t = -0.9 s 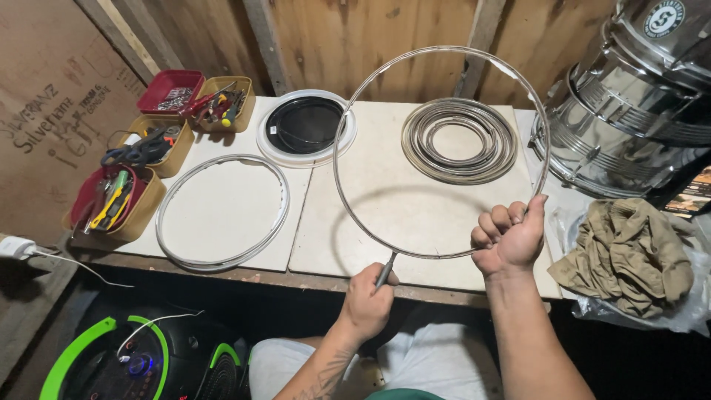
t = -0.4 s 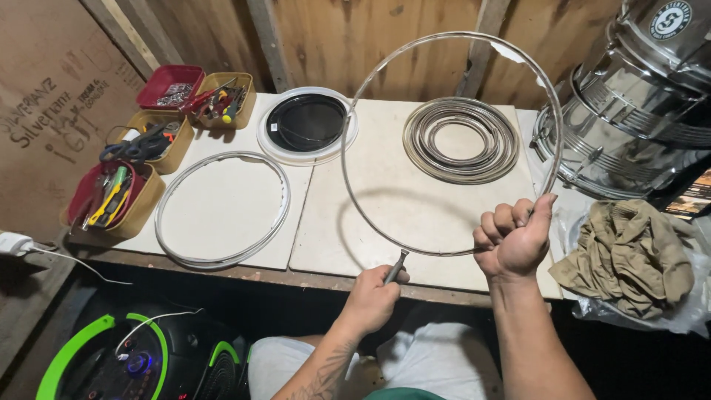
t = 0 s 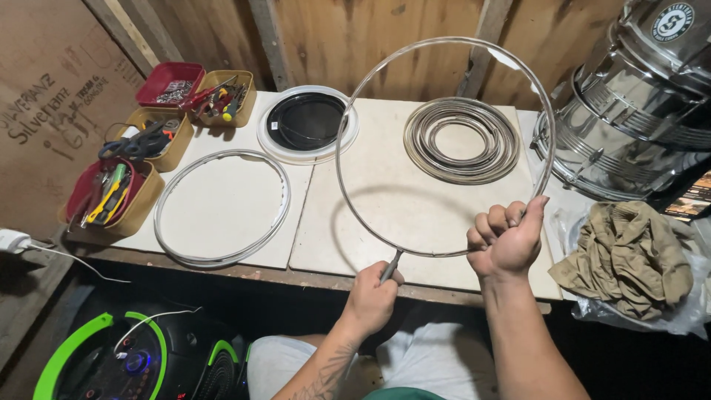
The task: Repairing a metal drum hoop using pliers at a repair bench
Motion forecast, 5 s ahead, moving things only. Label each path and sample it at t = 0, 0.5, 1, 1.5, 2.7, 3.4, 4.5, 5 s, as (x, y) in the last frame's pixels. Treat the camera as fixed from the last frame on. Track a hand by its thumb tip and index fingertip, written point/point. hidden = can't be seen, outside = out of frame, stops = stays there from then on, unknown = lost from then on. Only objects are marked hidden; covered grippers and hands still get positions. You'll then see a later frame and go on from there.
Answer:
gray metal pliers: (390, 270) (390, 273) (394, 271) (393, 274) (369, 270) (359, 272) (366, 274) (370, 274)
left hand: (389, 284)/(399, 284) (389, 289)/(404, 272) (391, 290)/(406, 285) (391, 292)/(404, 284) (368, 286)/(380, 278) (358, 290)/(370, 284) (364, 291)/(377, 285) (367, 292)/(382, 286)
right hand: (548, 197)/(514, 226) (546, 197)/(515, 226) (545, 199)/(513, 230) (545, 198)/(514, 226) (567, 146)/(539, 153) (548, 145)/(545, 163) (556, 155)/(543, 168) (563, 162)/(543, 154)

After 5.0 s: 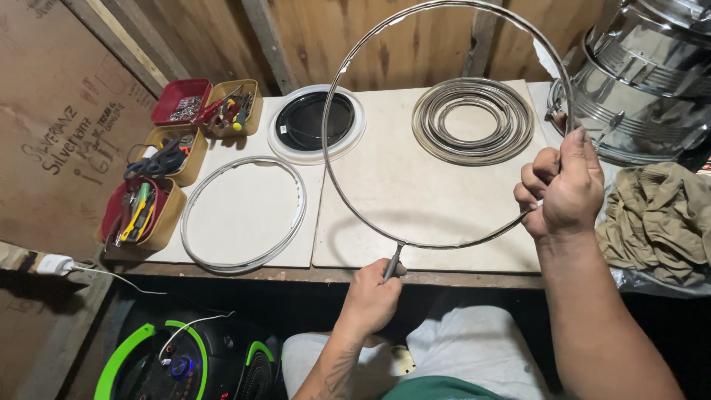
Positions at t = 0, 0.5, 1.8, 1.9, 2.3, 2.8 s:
gray metal pliers: (392, 264) (392, 262) (397, 261) (399, 263) (405, 264) (408, 263)
left hand: (391, 282)/(405, 275) (391, 278)/(402, 277) (397, 279)/(408, 276) (398, 282)/(409, 275) (404, 280)/(419, 271) (409, 279)/(418, 278)
right hand: (581, 130)/(558, 124) (580, 131)/(557, 121) (584, 137)/(564, 128) (584, 136)/(565, 127) (588, 139)/(568, 126) (580, 145)/(558, 133)

